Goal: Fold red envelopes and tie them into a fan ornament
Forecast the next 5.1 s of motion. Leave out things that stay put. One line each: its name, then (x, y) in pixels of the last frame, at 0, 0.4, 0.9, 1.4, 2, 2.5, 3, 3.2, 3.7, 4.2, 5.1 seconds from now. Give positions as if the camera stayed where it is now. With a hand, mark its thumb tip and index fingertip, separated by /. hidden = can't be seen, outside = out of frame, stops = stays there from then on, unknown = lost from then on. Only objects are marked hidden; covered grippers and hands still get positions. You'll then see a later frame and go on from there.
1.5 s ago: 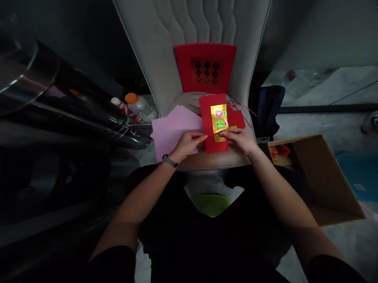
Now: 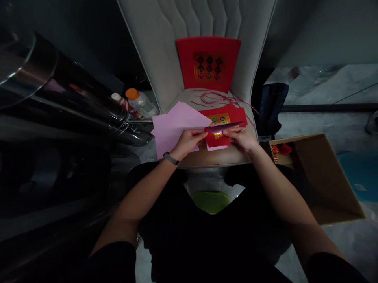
red envelope with gold foil print: (221, 134) (213, 121) (217, 127) (220, 132) (221, 136) (222, 136) (222, 137) (221, 138) (221, 136) stops
left hand: (209, 133)/(208, 135) (208, 131)/(207, 132) (206, 128)/(207, 128) (192, 123)/(197, 119) (217, 165)/(218, 143) (213, 144)/(216, 132) (215, 145)/(218, 132) (216, 145)/(218, 132) (215, 145)/(219, 132) (217, 143)/(221, 131) (220, 143)/(225, 134)
right hand: (224, 133)/(224, 131) (222, 137)/(222, 135) (224, 140)/(224, 140) (245, 132)/(238, 127) (237, 147)/(246, 132) (221, 147)/(225, 130) (221, 147)/(227, 130) (221, 147)/(227, 131) (222, 143)/(222, 131) (220, 144)/(223, 130) (219, 158)/(238, 137)

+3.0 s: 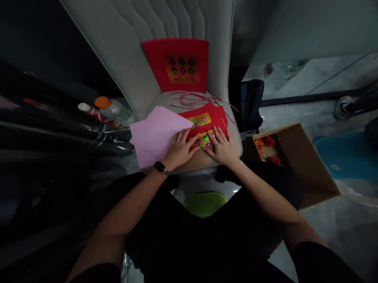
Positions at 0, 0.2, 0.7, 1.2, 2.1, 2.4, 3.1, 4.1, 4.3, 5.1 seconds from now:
red envelope with gold foil print: (205, 138) (204, 139) (204, 138) (207, 136) (207, 138) (207, 138) (206, 137) (193, 141) (190, 135) (190, 136)
left hand: (199, 147)/(200, 134) (200, 148)/(201, 134) (199, 147)/(201, 134) (201, 145)/(204, 133) (203, 145)/(207, 135) (210, 157)/(216, 142) (208, 151)/(213, 135) (193, 138)/(195, 136) (189, 132)/(189, 129) (190, 134)/(190, 131)
right hand: (205, 148)/(209, 131) (205, 148)/(209, 132) (205, 145)/(205, 132) (204, 145)/(205, 132) (205, 159)/(221, 136) (207, 161)/(222, 137) (222, 129)/(226, 129) (201, 117)/(202, 113) (196, 129)/(199, 128) (198, 119)/(200, 120)

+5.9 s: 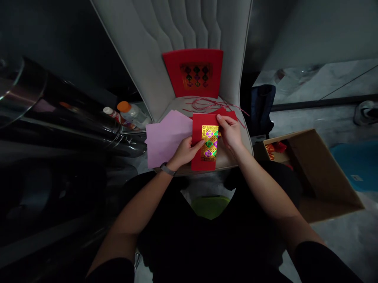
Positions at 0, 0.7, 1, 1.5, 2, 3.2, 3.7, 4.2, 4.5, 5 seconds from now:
red envelope with gold foil print: (205, 142) (199, 140) (195, 136) (202, 154) (231, 120) hidden (215, 118) stops
red envelope with gold foil print and pink back: (174, 132) (174, 132) (174, 132) (174, 132) (178, 133) (210, 130) (213, 132) (221, 139) (213, 148) (204, 136)
left hand: (205, 141)/(206, 139) (198, 134)/(198, 131) (194, 132)/(194, 129) (205, 146)/(207, 142) (196, 139)/(189, 130) (209, 145)/(207, 134) (190, 133)/(194, 129) (205, 158)/(206, 138) (210, 160)/(207, 132) (210, 138)/(210, 132)
right hand: (218, 115)/(214, 118) (206, 136)/(207, 136) (202, 146)/(205, 146) (217, 142)/(214, 134) (247, 119)/(250, 119) (227, 132)/(226, 127) (232, 126)/(233, 121) (232, 128)/(232, 123) (224, 135)/(219, 131) (211, 125)/(211, 123)

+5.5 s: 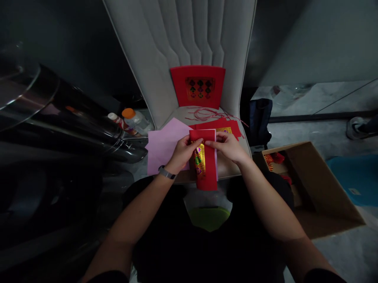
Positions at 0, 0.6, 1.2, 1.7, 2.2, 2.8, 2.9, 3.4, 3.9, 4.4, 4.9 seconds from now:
red envelope with gold foil print and pink back: (204, 159) (209, 158) (207, 163) (207, 164) (207, 163) (211, 165) (211, 165) (211, 165) (211, 160) (210, 158) (208, 155)
left hand: (204, 139)/(202, 136) (204, 140)/(201, 139) (204, 141)/(204, 141) (203, 141)/(203, 141) (201, 139)/(201, 139) (197, 139)/(197, 138) (197, 139)/(198, 138) (200, 143)/(201, 142) (200, 142)/(201, 142) (201, 144)/(202, 143) (202, 145)/(202, 145)
right hand: (206, 145)/(207, 139) (206, 137)/(208, 137) (209, 141)/(210, 140) (209, 140)/(208, 140) (208, 143)/(211, 143) (212, 142)/(215, 142) stops

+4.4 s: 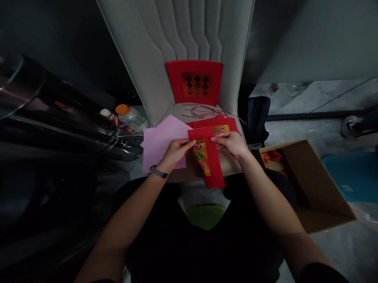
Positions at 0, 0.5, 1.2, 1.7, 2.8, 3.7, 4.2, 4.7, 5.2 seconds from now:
red envelope with gold foil print and pink back: (207, 156) (205, 153) (204, 149) (203, 147) (203, 138) (200, 133) (200, 132) (202, 128) (206, 125)
left hand: (198, 142)/(199, 140) (199, 142)/(199, 143) (198, 142)/(198, 143) (199, 141)/(198, 143) (198, 142)/(199, 142) (198, 142)/(199, 142) (199, 143)/(199, 143) (200, 145)/(202, 148) (205, 151)/(205, 156)
right hand: (211, 139)/(213, 138) (209, 141)/(211, 139) (209, 143)/(213, 141) (209, 139)/(212, 138) (209, 140)/(212, 138) (209, 141)/(213, 139) (210, 141)/(212, 138) (212, 137)/(215, 135) (215, 134)/(217, 132)

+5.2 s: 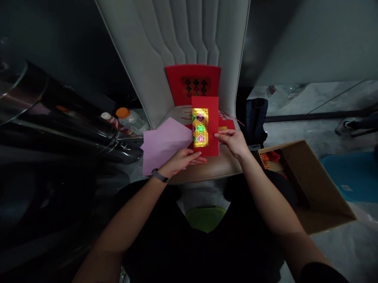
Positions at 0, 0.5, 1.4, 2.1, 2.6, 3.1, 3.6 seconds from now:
red envelope with gold foil print and pink back: (205, 127) (221, 155) (221, 153) (222, 152) stops
left hand: (204, 152)/(205, 157) (202, 161)/(200, 146) (207, 178)/(207, 159) (206, 179)/(206, 160) (218, 179)/(217, 158) (211, 181)/(206, 159) (211, 149)/(212, 143)
right hand: (213, 135)/(216, 134) (232, 147)/(228, 146) (206, 176)/(209, 162) (233, 168)/(242, 157) (237, 162)/(248, 151) (227, 173)/(242, 156) (235, 145)/(242, 136)

